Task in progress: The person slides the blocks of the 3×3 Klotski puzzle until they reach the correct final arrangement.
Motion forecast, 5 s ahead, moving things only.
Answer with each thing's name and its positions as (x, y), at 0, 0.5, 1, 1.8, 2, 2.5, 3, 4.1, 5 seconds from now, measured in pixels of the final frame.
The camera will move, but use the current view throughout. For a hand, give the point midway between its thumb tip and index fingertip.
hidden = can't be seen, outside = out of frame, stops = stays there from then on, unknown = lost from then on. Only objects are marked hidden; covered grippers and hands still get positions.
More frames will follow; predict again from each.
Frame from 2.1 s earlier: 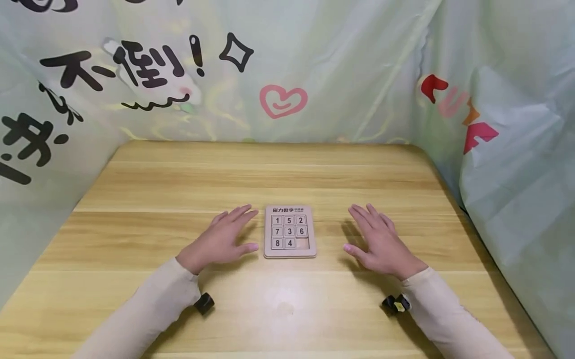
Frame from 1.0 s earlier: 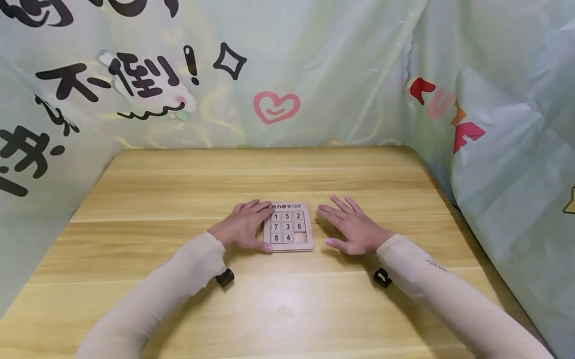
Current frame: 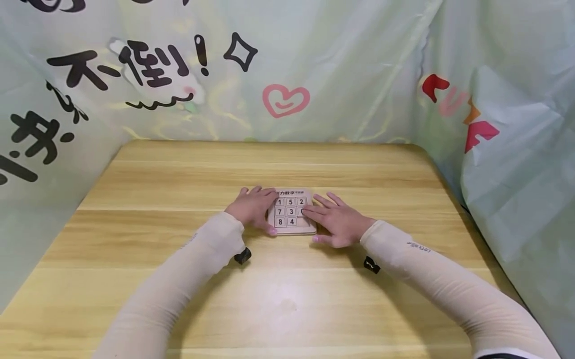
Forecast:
number 3 tile: (291, 211) (291, 211) (291, 211) (291, 211) (291, 211) (293, 208) hidden (303, 210) hidden

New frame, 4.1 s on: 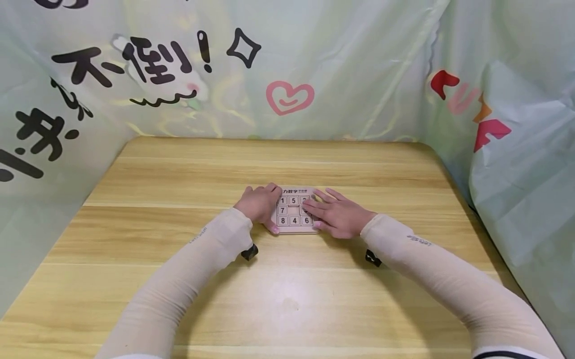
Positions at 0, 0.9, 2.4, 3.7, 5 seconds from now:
right hand: (313, 216) (300, 211) (313, 213) (304, 213) (315, 219)

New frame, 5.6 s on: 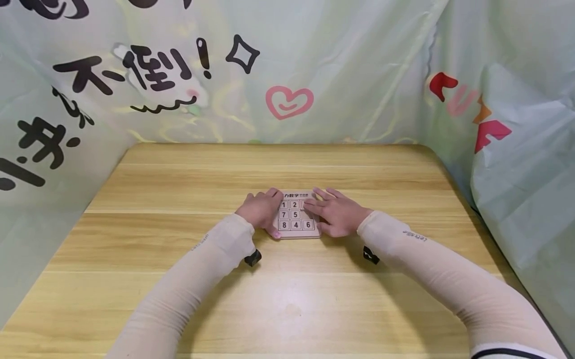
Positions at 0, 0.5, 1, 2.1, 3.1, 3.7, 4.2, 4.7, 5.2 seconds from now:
number 6 tile: (308, 224) (308, 224) (308, 224) (308, 224) (308, 224) (308, 224) (308, 224) (301, 224) (296, 224)
number 4 tile: (296, 225) (296, 225) (296, 225) (296, 225) (296, 223) (296, 215) stops
right hand: (314, 215) (314, 217) (308, 223) (320, 221) (309, 232) (307, 222) (318, 227) (311, 233) (305, 232)

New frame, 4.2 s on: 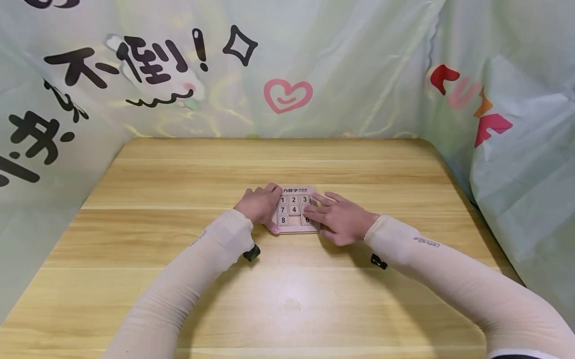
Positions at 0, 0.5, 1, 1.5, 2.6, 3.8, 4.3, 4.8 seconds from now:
number 6 tile: (307, 220) (301, 220) (295, 220) (295, 220) (296, 220) hidden hidden hidden
number 8 tile: (283, 220) (283, 220) (283, 220) (283, 220) (283, 220) (284, 221) (295, 220) (295, 220)
right hand: (317, 222) (311, 228) (305, 228) (316, 219) (310, 229) (299, 228) (310, 227) (297, 220)

